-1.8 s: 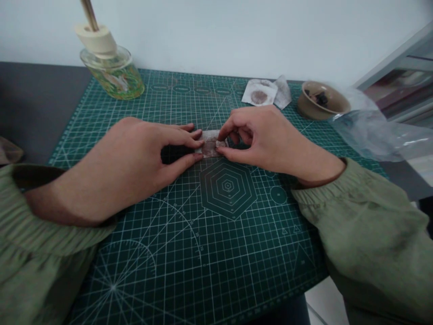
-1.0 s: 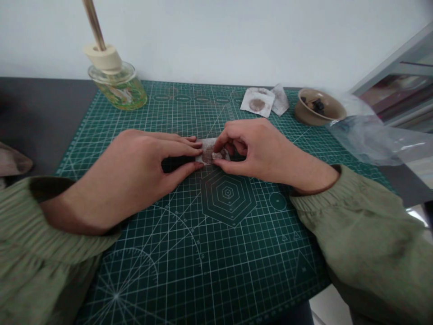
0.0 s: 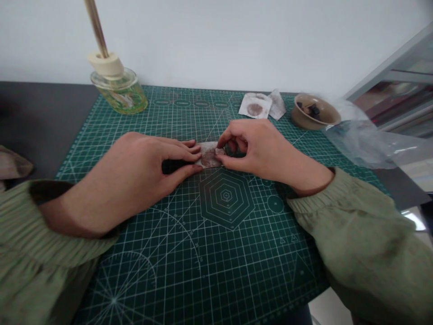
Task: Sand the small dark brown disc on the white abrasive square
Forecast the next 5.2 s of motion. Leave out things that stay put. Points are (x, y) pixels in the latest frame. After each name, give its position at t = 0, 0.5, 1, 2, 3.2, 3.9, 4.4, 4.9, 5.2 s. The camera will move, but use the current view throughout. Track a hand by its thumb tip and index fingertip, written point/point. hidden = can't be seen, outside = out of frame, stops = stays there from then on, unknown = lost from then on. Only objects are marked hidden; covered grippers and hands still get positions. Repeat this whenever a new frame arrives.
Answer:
small dark brown disc: (219, 153) (209, 160) (211, 145) (204, 155) (206, 153) (201, 153) (203, 152) stops
left hand: (197, 164)/(204, 162) (197, 167)/(205, 163) (195, 164)/(205, 153) (193, 155)/(199, 150) (194, 149)/(198, 145) (194, 153)/(198, 147) (192, 154)/(202, 148) (194, 152)/(201, 148) (190, 153)/(199, 151)
right hand: (213, 158)/(213, 155) (211, 161)/(213, 158) (203, 161)/(213, 147) (206, 177)/(204, 146) (203, 167)/(209, 151) (239, 142)/(207, 173) (230, 145)/(197, 172) (255, 123)/(213, 154) (243, 112)/(213, 138)

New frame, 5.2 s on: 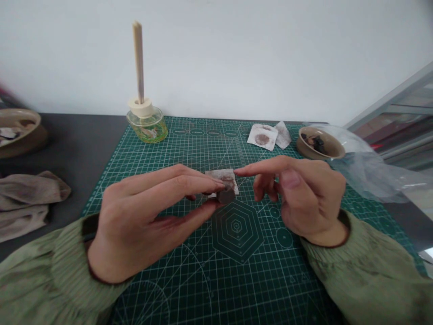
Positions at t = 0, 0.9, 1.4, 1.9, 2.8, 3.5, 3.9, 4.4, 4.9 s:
small dark brown disc: (226, 196) (229, 202) (230, 203) (229, 202) (229, 204) (229, 204) (230, 206) (227, 202) (228, 173)
left hand: (213, 193)/(221, 194) (212, 198)/(224, 197) (212, 202)/(225, 199) (214, 200)/(224, 198) (217, 201)/(225, 199) (215, 200)/(226, 199) (215, 200)/(227, 202) (212, 196)/(222, 199) (212, 188)/(219, 177)
right hand: (262, 169)/(233, 180) (212, 215)/(238, 204) (219, 197)/(246, 206) (228, 204)/(233, 203) (226, 212)/(233, 208) (226, 214)/(232, 209) (225, 217)/(233, 207) (223, 219)/(226, 194) (224, 186)/(226, 176)

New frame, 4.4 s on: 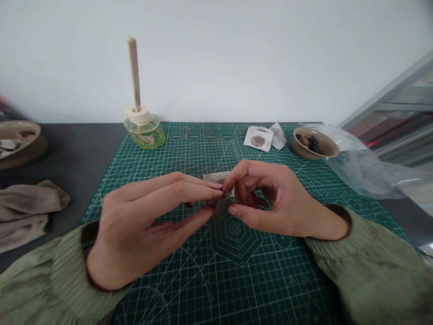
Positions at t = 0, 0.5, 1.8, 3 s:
small dark brown disc: (223, 204) (224, 176) (224, 182) (229, 185)
left hand: (209, 199)/(218, 202) (209, 191)/(216, 180) stops
right hand: (220, 221)/(222, 197) (222, 189)/(223, 178) (221, 184)/(222, 181) (222, 189)/(224, 188)

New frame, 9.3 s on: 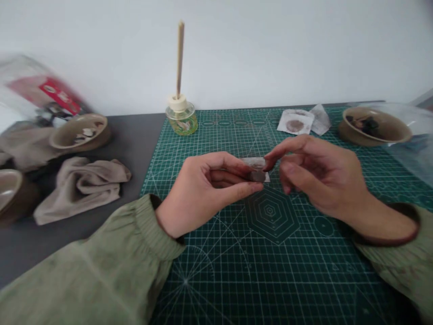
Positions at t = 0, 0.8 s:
beige wiping cloth: (80, 186) (68, 192)
right hand: (266, 163)/(264, 162) (90, 191)/(81, 184)

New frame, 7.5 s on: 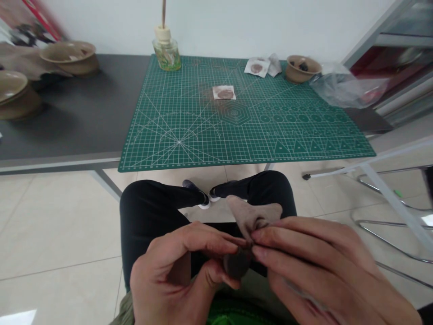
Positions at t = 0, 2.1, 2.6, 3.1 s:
left hand: (247, 243)/(244, 249) (227, 248)/(244, 262) (226, 243)/(243, 261) (233, 244)/(247, 254)

